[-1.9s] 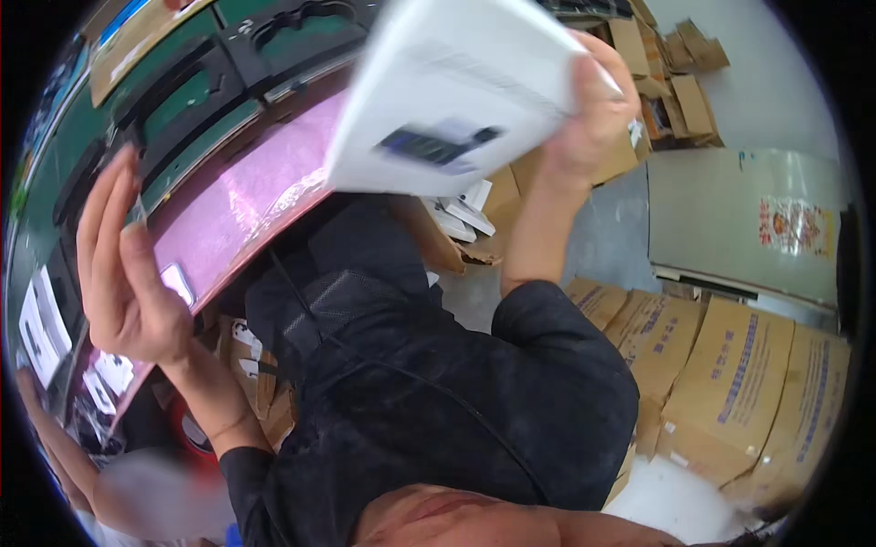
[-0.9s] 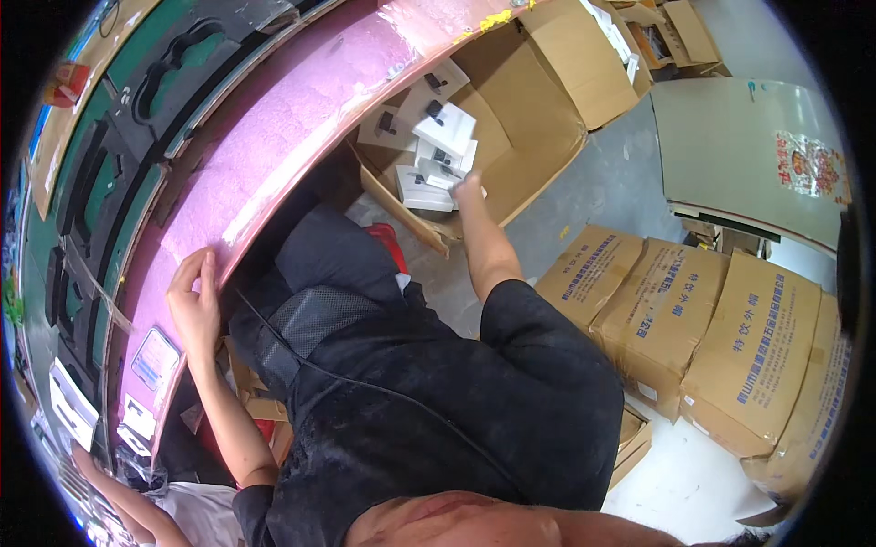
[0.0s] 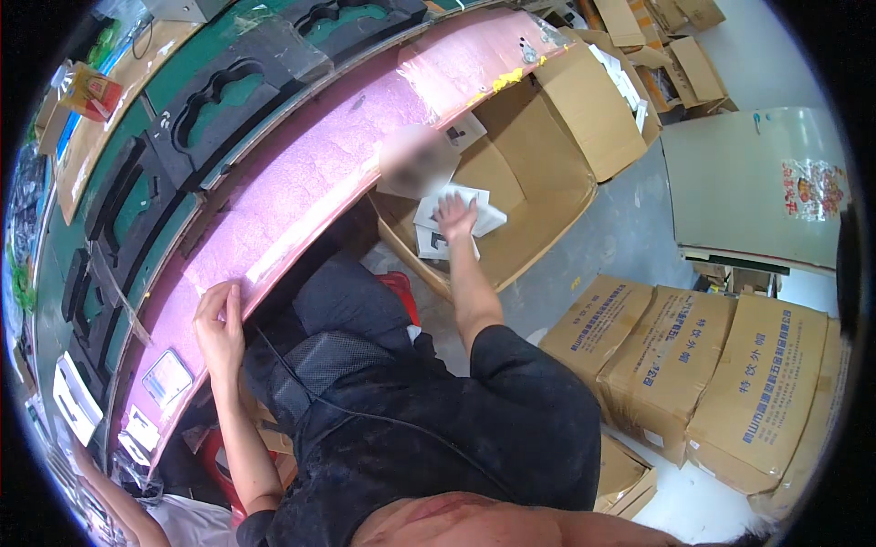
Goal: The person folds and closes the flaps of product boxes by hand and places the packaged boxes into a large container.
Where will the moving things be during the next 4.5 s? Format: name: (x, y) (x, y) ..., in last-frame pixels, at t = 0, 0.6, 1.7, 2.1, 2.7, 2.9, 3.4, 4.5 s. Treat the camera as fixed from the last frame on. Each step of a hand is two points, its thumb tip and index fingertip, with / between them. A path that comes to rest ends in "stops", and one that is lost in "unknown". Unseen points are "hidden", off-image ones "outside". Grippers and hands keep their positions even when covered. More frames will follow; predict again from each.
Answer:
white product box: (75, 397) (75, 397) (88, 386) (84, 399) (119, 320) (121, 311) (119, 329) (118, 367)
left hand: (232, 289)/(233, 285) (262, 290)/(261, 279) (55, 352)/(53, 349) (58, 420)/(41, 400) (100, 323)/(103, 272) (110, 302)/(108, 260) (114, 304)/(118, 283) (118, 294)/(113, 263)
right hand: (477, 196)/(454, 190) (473, 114)/(478, 91) (280, 168)/(275, 164) (186, 198)/(174, 168) (173, 245)/(162, 197) (187, 167)/(166, 175) (166, 210)/(142, 230) (152, 221)/(137, 205)

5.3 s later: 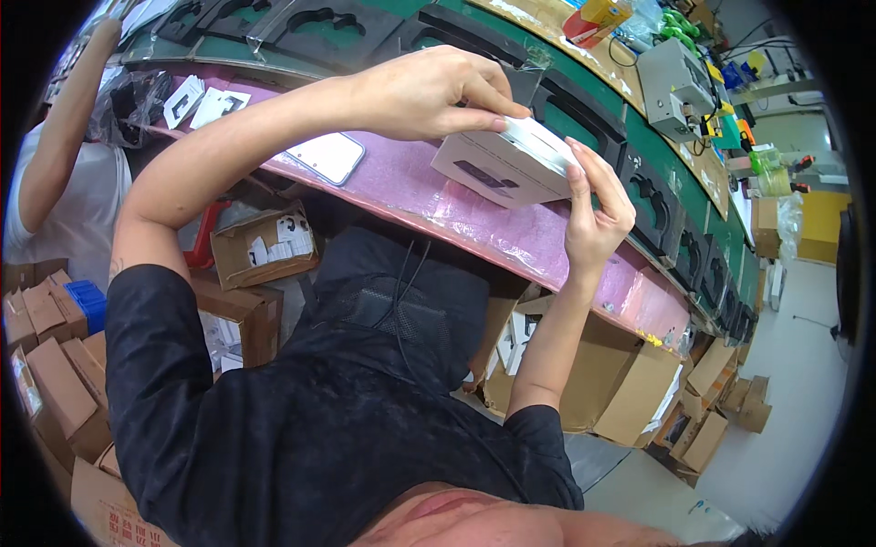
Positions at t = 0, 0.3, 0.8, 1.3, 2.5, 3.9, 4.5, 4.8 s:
white product box: (505, 164) (503, 158) (507, 156) (509, 162) (524, 164) (503, 161) stops
left hand: (496, 127)/(517, 113) (480, 122)/(503, 110) (461, 145)/(502, 124) (469, 150)/(510, 137) (496, 176)/(518, 165) (472, 140)/(507, 124) (478, 139)/(514, 123) (488, 150)/(529, 128)
right hand: (571, 163)/(574, 146) (561, 163)/(567, 144) (537, 178)/(559, 150) (504, 178)/(539, 158) (533, 168)/(538, 152) (514, 162)/(527, 148) stops

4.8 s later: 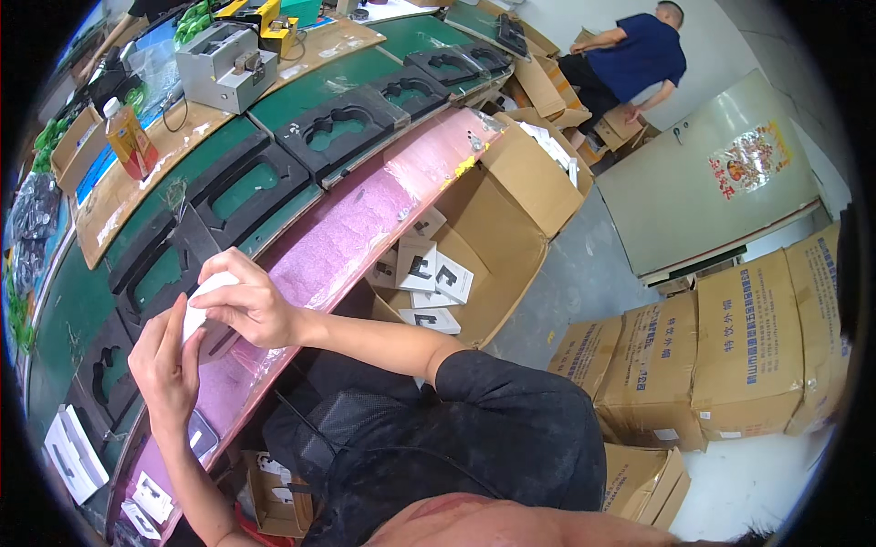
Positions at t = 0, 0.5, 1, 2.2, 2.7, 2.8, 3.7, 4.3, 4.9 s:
white product box: (215, 317) (219, 317) (281, 329) (411, 269) (461, 258) (445, 274) (435, 285) stops
white product box: (77, 454) (77, 454) (77, 454) (77, 454) (77, 454) (77, 454) (77, 454) (85, 420) (120, 388)
left hand: (198, 334)/(182, 296) (190, 332)/(176, 297) (233, 327)/(214, 278) (274, 332)/(274, 311) (173, 345)/(177, 333) (142, 367)/(150, 365) (128, 459)/(123, 455) (74, 409)/(70, 375) unknown
right hand: (206, 319)/(196, 305) (210, 321)/(195, 236) (259, 295)/(239, 245) (487, 190)/(485, 178) (498, 254)/(490, 256) (483, 264)/(476, 267) (486, 229)/(493, 225) (424, 197)/(428, 179) (326, 234)/(314, 219)

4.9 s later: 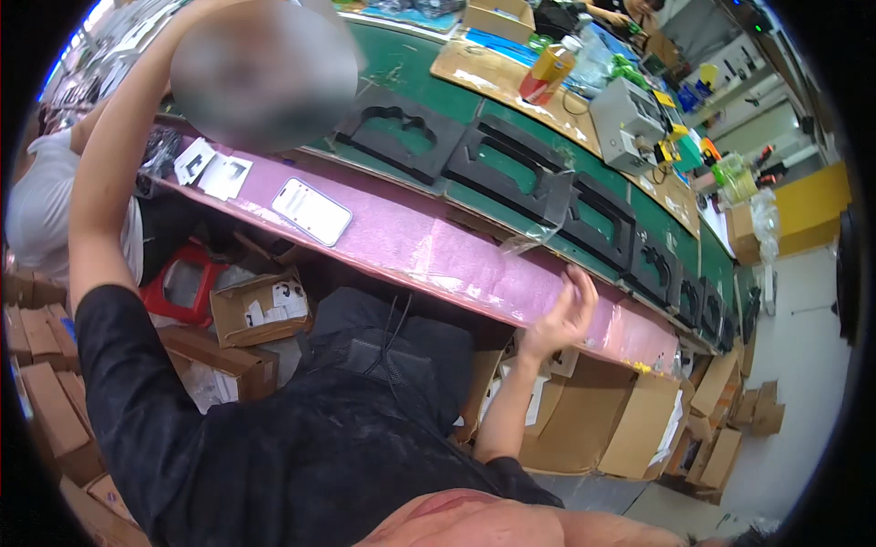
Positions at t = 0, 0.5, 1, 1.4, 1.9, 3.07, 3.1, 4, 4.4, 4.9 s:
white product box: (339, 126) (489, 217) (499, 228) (489, 234) (481, 240) (481, 241) (482, 241) (496, 240) (495, 240) (487, 239)
left hand: (251, 45)/(259, 31) (442, 186)/(441, 150) (464, 177)/(487, 161) (460, 193)/(477, 201) (485, 210)/(500, 190) (495, 201)/(504, 191) (496, 202)/(505, 192) (465, 230)/(490, 212) stops
right hand: (569, 284)/(577, 270) (562, 228)/(536, 194) (550, 240)/(552, 210) (551, 245)/(539, 231) (573, 246)/(554, 230) (549, 240)/(553, 216) (550, 241)/(554, 217) (527, 260)/(537, 234) (536, 262)/(541, 238) (530, 263)/(543, 248)

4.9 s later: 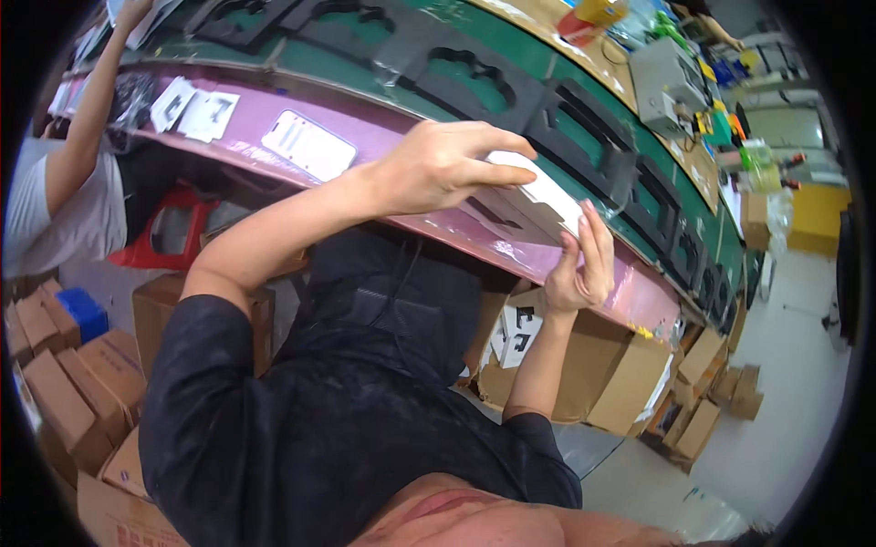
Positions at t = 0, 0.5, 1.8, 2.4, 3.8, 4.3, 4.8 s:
white product box: (527, 201) (512, 197) (545, 217) (541, 213) (525, 209) (501, 201) (520, 202)
left hand: (495, 182)/(529, 175) (516, 202)/(538, 188) (522, 219)/(548, 207) (513, 221)/(539, 214) (536, 213)/(556, 192) (302, 145)/(275, 102) (353, 122)/(358, 85)
right hand: (562, 227)/(580, 214) (556, 223)/(572, 210) (558, 219)/(562, 206) (562, 222)/(560, 206) (574, 230)/(572, 212) (568, 234)/(566, 217) (563, 229)/(571, 209)

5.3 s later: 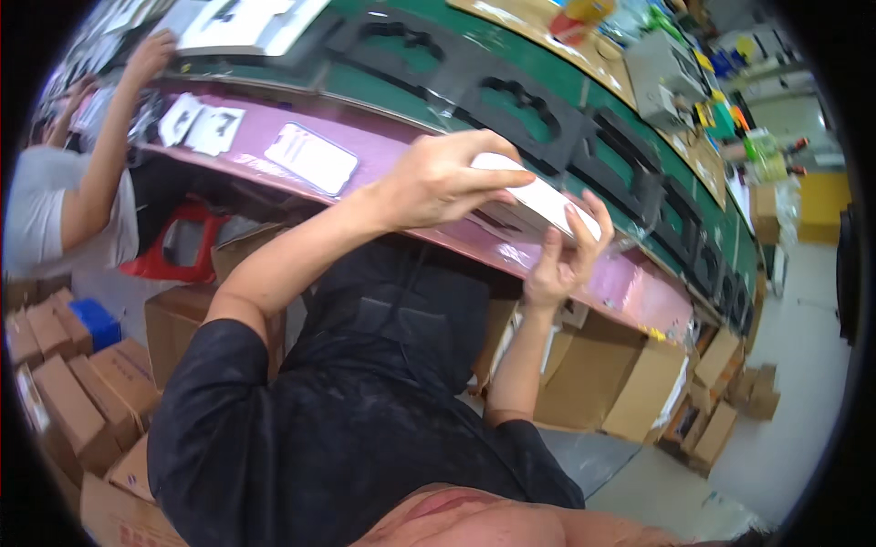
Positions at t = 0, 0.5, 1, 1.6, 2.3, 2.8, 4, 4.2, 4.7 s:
white product box: (531, 201) (623, 372) (535, 359) (530, 351) (531, 352) (531, 352) hidden hidden hidden
white product box: (249, 25) (249, 25) (249, 25) (249, 25) (258, 33) (194, 55) (507, 173) (498, 177) (502, 179)
left hand: (501, 199)/(532, 177) (314, 16)/(310, 7) (313, 128)/(278, 122) (285, 40)/(251, 48) (260, 15)/outside (199, 15)/outside (474, 122)/(501, 104) (470, 127)/(496, 138) (486, 157)/(505, 125)
right hand: (552, 222)/(563, 206) (677, 401)/(677, 393) (562, 380)/(561, 383) (537, 346)/(536, 347) (568, 367)/(572, 367) (637, 281)/(649, 270) (575, 187)/(583, 161) (576, 185)/(572, 177) (600, 213)/(570, 175)

